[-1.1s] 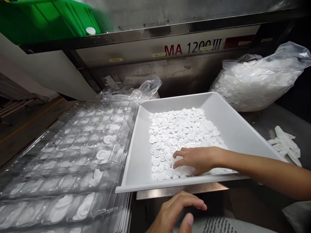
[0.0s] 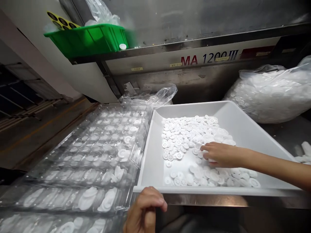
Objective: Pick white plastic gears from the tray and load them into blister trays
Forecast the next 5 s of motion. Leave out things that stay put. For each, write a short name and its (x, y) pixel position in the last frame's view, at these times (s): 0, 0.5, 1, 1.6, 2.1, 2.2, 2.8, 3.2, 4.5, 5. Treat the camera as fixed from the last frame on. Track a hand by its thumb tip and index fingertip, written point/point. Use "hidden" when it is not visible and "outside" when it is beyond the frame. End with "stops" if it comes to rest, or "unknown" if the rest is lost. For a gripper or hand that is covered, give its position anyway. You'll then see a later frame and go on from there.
bunch of four white plastic gears: hidden hidden (191, 144) (192, 152) (193, 154) (193, 155) (192, 154) (194, 154) (195, 155) (192, 154)
left hand: (152, 205)/(162, 205) (153, 180)/(157, 182) (184, 143)/(189, 138) (188, 146)/(188, 139) (185, 146)/(189, 140) (186, 146)/(191, 139) (185, 144)/(187, 138) (189, 145)/(188, 136) (187, 145)/(190, 137) (184, 147)/(185, 139)
right hand: (206, 164)/(205, 159) (171, 164)/(169, 158) (186, 145)/(185, 140) (194, 148)/(188, 141) (194, 143)/(190, 144) (195, 139)/(192, 142) (196, 143)/(190, 137) (198, 151)/(192, 144) (199, 154)/(193, 142) (203, 159)/(196, 144)

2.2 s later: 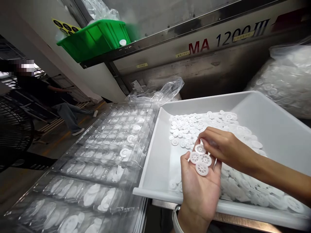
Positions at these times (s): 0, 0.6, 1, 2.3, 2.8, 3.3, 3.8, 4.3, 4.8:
bunch of four white plastic gears: (201, 160) (198, 159) (201, 159) (202, 161) (198, 159) (197, 159) (197, 156) stops
left hand: (191, 148)/(198, 141) (190, 147)/(194, 139) (195, 148)/(195, 137) (191, 148)/(197, 137) (188, 150)/(192, 140) (188, 151)/(188, 140) stops
right hand: (203, 141)/(200, 144) (203, 146)/(197, 138) (205, 156)/(198, 146) (206, 160)/(200, 145) (211, 167)/(203, 147) (211, 169)/(205, 158) (209, 152)/(207, 143) (206, 153)/(203, 143) (216, 167)/(217, 164)

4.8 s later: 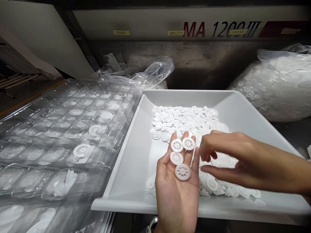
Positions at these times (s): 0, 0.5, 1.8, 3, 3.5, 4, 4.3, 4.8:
bunch of four white plastic gears: (181, 155) (181, 155) (185, 158) (184, 156) (183, 156) (181, 154) (180, 154) (190, 165)
left hand: (170, 148)/(173, 136) (169, 151)/(173, 137) (172, 159)/(177, 132) (170, 159)/(173, 132) (170, 157)/(174, 131) (168, 155)/(172, 133) (167, 155)/(171, 135) (212, 165)/(199, 128)
right hand: (207, 171)/(208, 168) (202, 189)/(204, 195) (208, 179)/(201, 183) (210, 169)/(203, 171) (213, 154)/(204, 152) (213, 138)/(206, 135) (207, 140)/(200, 134) (211, 133)/(190, 123)

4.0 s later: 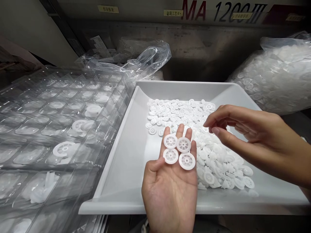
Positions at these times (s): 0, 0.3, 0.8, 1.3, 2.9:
bunch of four white plastic gears: (178, 151) (177, 150) (188, 162) (203, 177) hidden
left hand: (164, 153)/(168, 128) (163, 153)/(168, 130) (216, 165)/(201, 123) (174, 168)/(161, 136) unknown
right hand: (214, 134)/(207, 130) (207, 136)/(200, 129) (213, 128)/(188, 116) (243, 158)/(206, 129) (210, 165)/(205, 157)

